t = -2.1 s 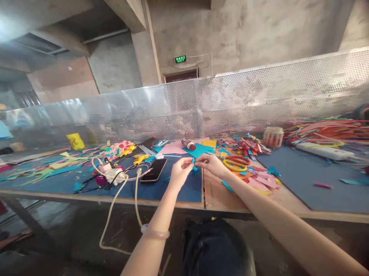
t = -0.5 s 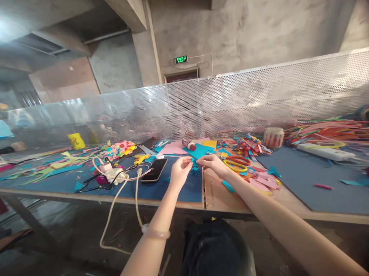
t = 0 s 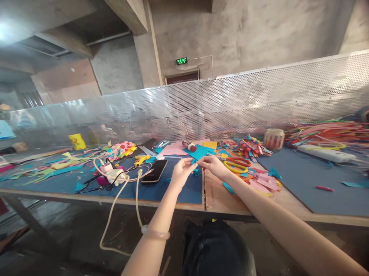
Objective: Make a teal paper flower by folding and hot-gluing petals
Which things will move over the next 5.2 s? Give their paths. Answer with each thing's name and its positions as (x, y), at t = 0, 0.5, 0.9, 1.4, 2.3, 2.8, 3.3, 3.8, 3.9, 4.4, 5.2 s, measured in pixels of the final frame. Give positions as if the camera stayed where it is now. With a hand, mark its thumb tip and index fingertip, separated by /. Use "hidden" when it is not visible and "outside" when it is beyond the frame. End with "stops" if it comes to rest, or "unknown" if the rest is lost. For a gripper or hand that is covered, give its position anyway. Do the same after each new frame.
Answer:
left hand: (196, 164)/(193, 160) (196, 165)/(191, 158) (196, 165)/(188, 155) (197, 165)/(188, 155) (196, 165)/(193, 165) (195, 164)/(193, 161) (196, 165)/(195, 162) (196, 165)/(195, 163) (196, 165)/(195, 164) (195, 165)/(194, 164) (194, 163)/(191, 162)

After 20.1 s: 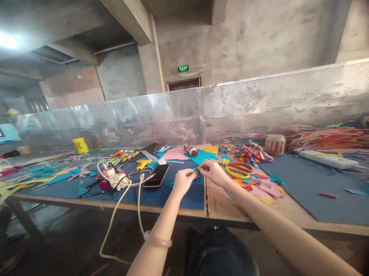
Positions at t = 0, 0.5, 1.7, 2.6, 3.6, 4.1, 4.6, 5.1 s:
left hand: (198, 171)/(200, 177) (197, 170)/(199, 176) (199, 171)/(201, 175) (200, 172)/(201, 176) (201, 172)/(203, 177) (202, 170)/(203, 177) (206, 178)/(206, 181) (196, 168)/(195, 172)
right hand: (200, 169)/(199, 172) (199, 169)/(198, 170) (198, 168)/(199, 171) (201, 167)/(205, 172) (200, 169)/(208, 175) (200, 170)/(208, 176) (199, 171)/(206, 178) (196, 175)/(196, 167)

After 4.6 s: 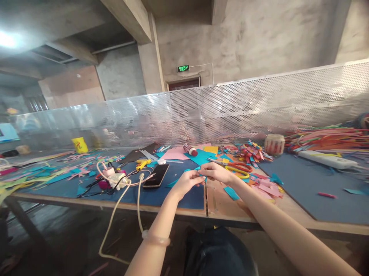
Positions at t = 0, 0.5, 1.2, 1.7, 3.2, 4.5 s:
teal paper piece: (172, 185) (172, 185) (173, 183) (174, 182) (211, 184) (214, 185)
left hand: (205, 178)/(205, 180) (195, 168)/(195, 172) (185, 162)/(186, 163) (178, 186)/(178, 179) (208, 176)/(208, 179) (216, 185)/(213, 178)
right hand: (198, 171)/(205, 178) (196, 175)/(195, 167) (200, 164)/(201, 167) unknown

